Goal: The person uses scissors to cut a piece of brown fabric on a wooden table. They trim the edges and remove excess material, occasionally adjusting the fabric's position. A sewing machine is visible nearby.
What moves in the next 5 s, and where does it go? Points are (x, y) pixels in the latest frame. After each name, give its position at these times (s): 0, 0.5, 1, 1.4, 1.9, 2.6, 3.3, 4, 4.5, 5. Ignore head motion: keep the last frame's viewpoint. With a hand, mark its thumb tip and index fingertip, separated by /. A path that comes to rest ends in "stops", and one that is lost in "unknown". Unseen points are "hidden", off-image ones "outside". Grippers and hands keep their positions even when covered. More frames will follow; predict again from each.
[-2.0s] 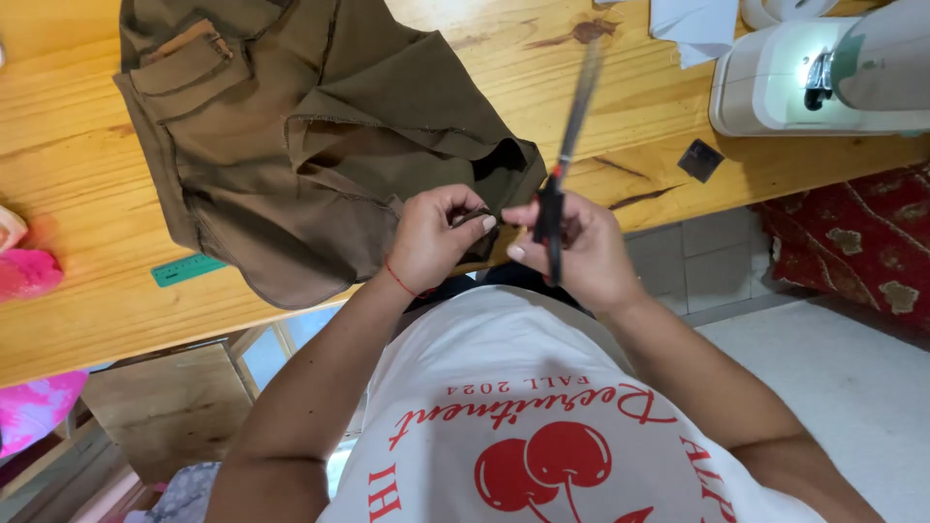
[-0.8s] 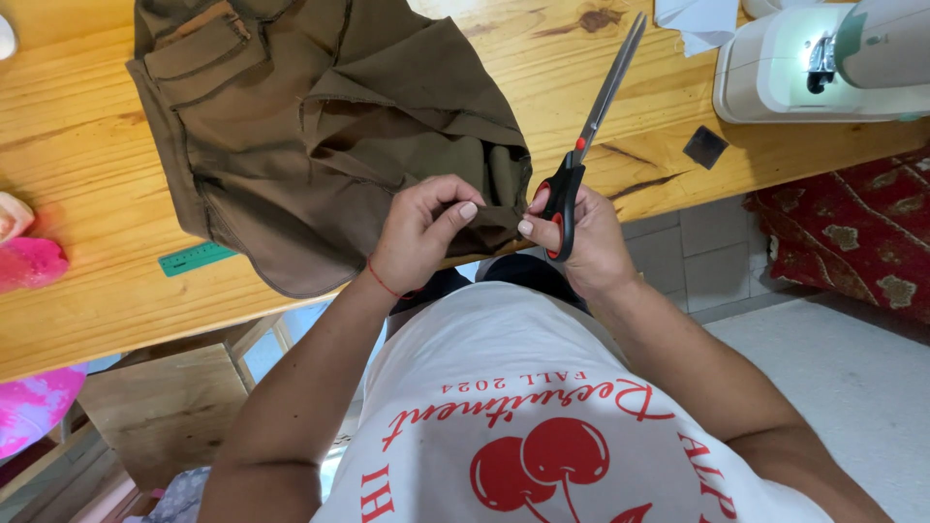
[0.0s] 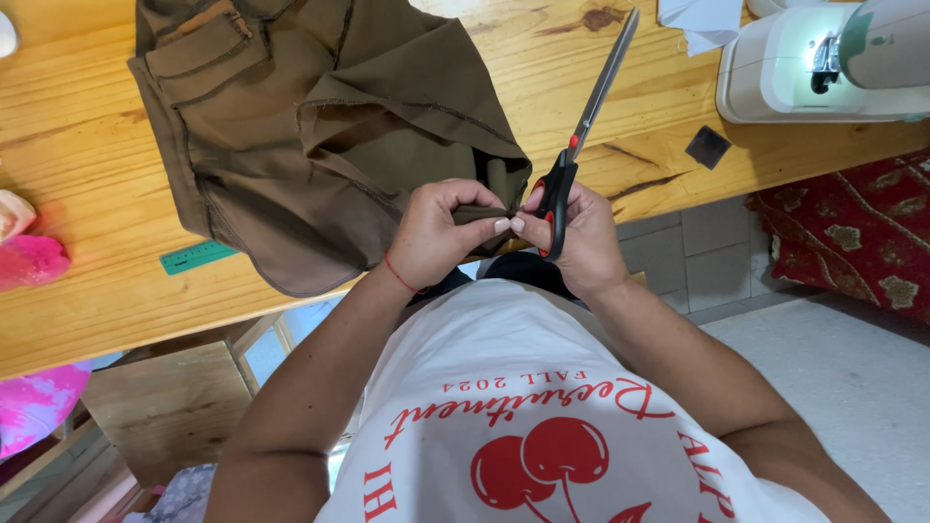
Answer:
black and red scissors: (573, 144) (565, 150) (562, 156) (549, 215) (539, 245) (537, 243) stops
right hand: (509, 223)/(526, 207) (508, 223)/(525, 204) (509, 224)/(524, 209) (541, 280)/(563, 258) (547, 304)/(579, 280) (537, 295)/(574, 282) (529, 296)/(564, 279) stops

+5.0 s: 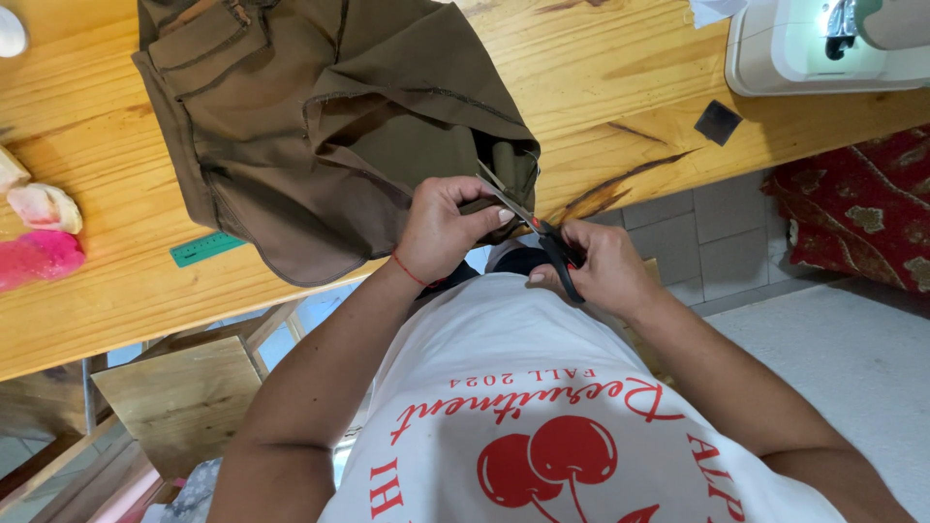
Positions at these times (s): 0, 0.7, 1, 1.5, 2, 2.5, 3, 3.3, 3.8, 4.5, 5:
brown fabric garment: (336, 125) (335, 123) (335, 126) (335, 128) (331, 130) (333, 132) (329, 135) (327, 141) (314, 152) (303, 162) (302, 163)
black and red scissors: (536, 225) (588, 141) (590, 120) (570, 142) (560, 165) (589, 285) (571, 275) (556, 260) (532, 247) (523, 251) (517, 253)
left hand: (513, 213)/(513, 206) (500, 204)/(501, 197) (486, 217)/(490, 205) (490, 214)/(494, 209) (501, 243)/(494, 238) (504, 244)/(503, 235) (495, 243)/(494, 237) (480, 232)/(483, 231) (460, 236)/(456, 238) (450, 238)/(447, 250) (446, 244)/(445, 255)
right hand: (531, 274)/(570, 265) (527, 205)/(535, 205) (521, 191)/(531, 190) (513, 210)/(528, 200) (515, 231)/(530, 214) (636, 333)/(647, 350) (607, 322)/(629, 339) (584, 317)/(606, 313) (571, 307)/(580, 293) (567, 310)/(572, 296) (551, 313)/(569, 301)

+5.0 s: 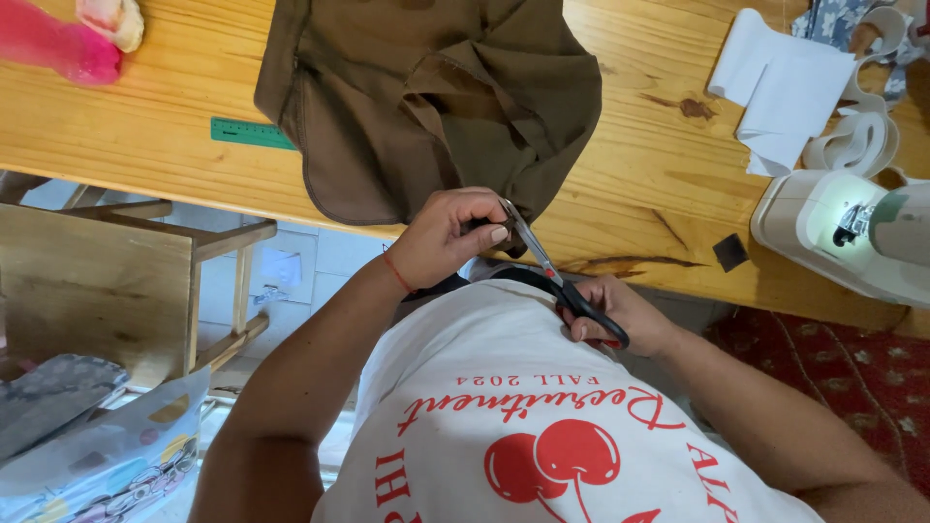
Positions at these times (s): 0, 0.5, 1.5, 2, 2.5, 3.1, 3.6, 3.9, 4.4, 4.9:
brown fabric garment: (426, 94) (425, 91) (428, 96) (427, 89) (432, 97) (442, 84) (469, 62) (429, 68) stops
black and red scissors: (549, 270) (548, 269) (615, 196) (626, 182) (598, 176) (693, 248) (680, 229) (634, 215) (607, 208) (629, 203)
left hand: (507, 229)/(501, 239) (509, 229)/(502, 238) (510, 223)/(507, 234) (515, 216)/(515, 224) (522, 198)/(508, 191) (565, 275)/(574, 266) (594, 236)/(595, 228) (556, 231)/(559, 225) (508, 238)/(520, 226) (506, 241)/(521, 230)
right hand: (559, 334)/(573, 333) (547, 331)/(559, 324) (536, 224)/(556, 208) (542, 213)/(568, 205) (538, 225)/(556, 216) (629, 271)/(636, 264) (603, 245)/(605, 247) (546, 242)/(570, 232) (525, 241)/(549, 225) (534, 234)/(558, 224)

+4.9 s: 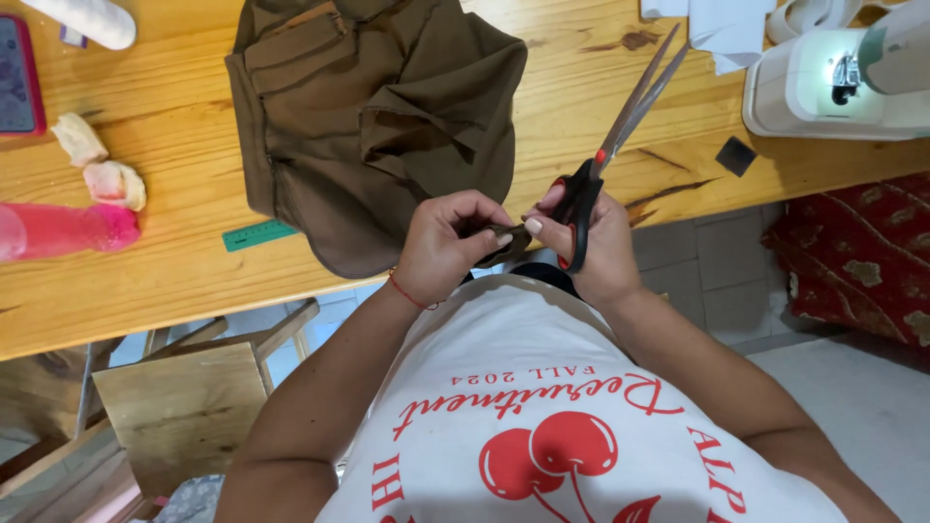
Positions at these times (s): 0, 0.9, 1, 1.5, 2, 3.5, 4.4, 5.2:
black and red scissors: (600, 157) (548, 192) (554, 182) (579, 147) (585, 147) (573, 220) (559, 229) (559, 229)
left hand: (504, 238)/(513, 223) (502, 232)/(506, 196) (506, 234)/(510, 198) (528, 235)/(521, 229) (517, 228)/(518, 224) (510, 213)/(515, 203) (519, 217)/(522, 205) (503, 209)/(513, 209)
right hand: (526, 222)/(544, 203) (520, 235)/(527, 216) (520, 231)/(526, 211) (520, 224)/(535, 204) (526, 229)/(540, 206) (571, 281)/(593, 253) (560, 275)/(591, 258) (561, 273)/(589, 263)

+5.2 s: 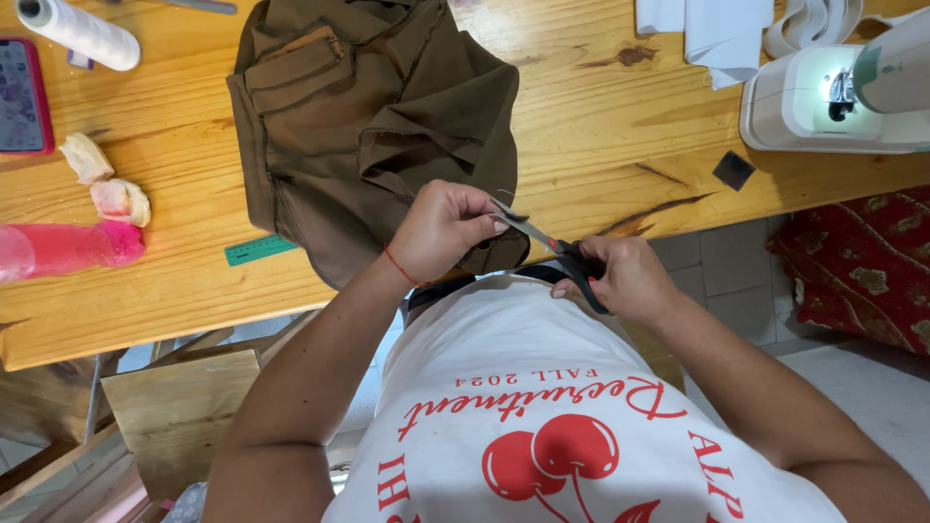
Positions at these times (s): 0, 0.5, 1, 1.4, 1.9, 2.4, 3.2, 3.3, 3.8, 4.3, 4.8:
black and red scissors: (554, 244) (548, 242) (551, 238) (587, 175) (604, 178) (579, 191) (589, 287) (584, 287) (580, 284) (574, 278) (571, 274)
left hand: (497, 226)/(507, 226) (504, 232)/(511, 226) (513, 229)/(522, 224) (521, 218)/(531, 185) (528, 223)/(532, 186) (529, 229)/(512, 230) (501, 232)/(498, 228) stops
right hand: (556, 287)/(584, 278) (549, 284)/(579, 272) (546, 282)/(580, 278) (527, 239)/(541, 220) (538, 235)/(553, 214) (538, 235)/(549, 221) (629, 336)/(631, 357) (621, 335)/(626, 358) (609, 347)/(621, 357) (597, 341)/(614, 346) (593, 335)/(613, 336)

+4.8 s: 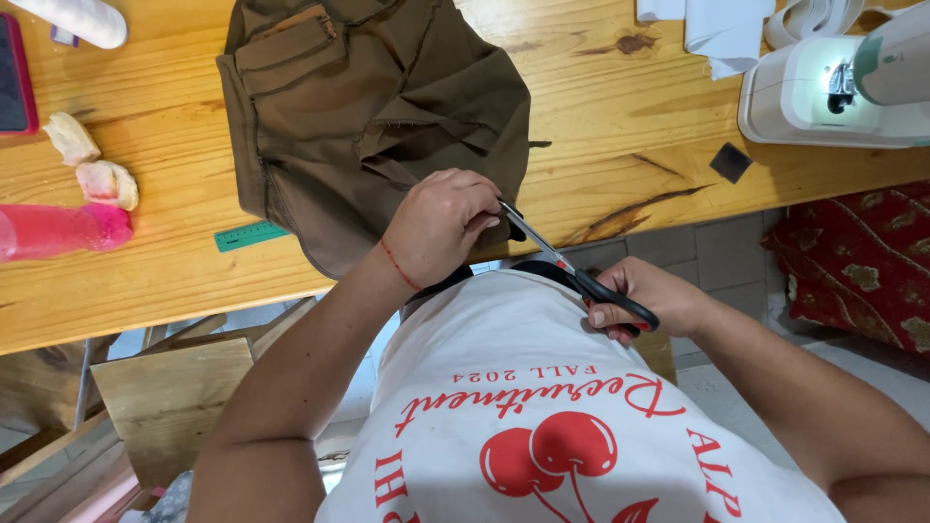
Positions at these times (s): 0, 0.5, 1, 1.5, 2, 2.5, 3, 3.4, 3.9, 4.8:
brown fabric garment: (372, 125) (372, 124) (375, 125) (384, 137) (393, 126) (451, 100) (443, 98) (500, 85) (486, 104) (482, 108)
black and red scissors: (562, 264) (562, 267) (559, 265) (745, 184) (574, 212) (732, 188) (668, 143) (691, 114) stops
left hand: (495, 215)/(491, 216) (497, 211)/(496, 218) (515, 224)/(512, 222) (528, 187)/(568, 159) (384, 135)/(380, 103) (516, 59)/(538, 25) outside outside outside outside
right hand: (584, 326)/(603, 328) (579, 329)/(601, 333) (566, 327)/(583, 326) (697, 205)/(662, 192) (556, 253)/(579, 242) (684, 213)/(702, 209) (674, 187)/(695, 169) (674, 160)/(720, 112) (633, 253)/(637, 258) (610, 197)/(630, 195)

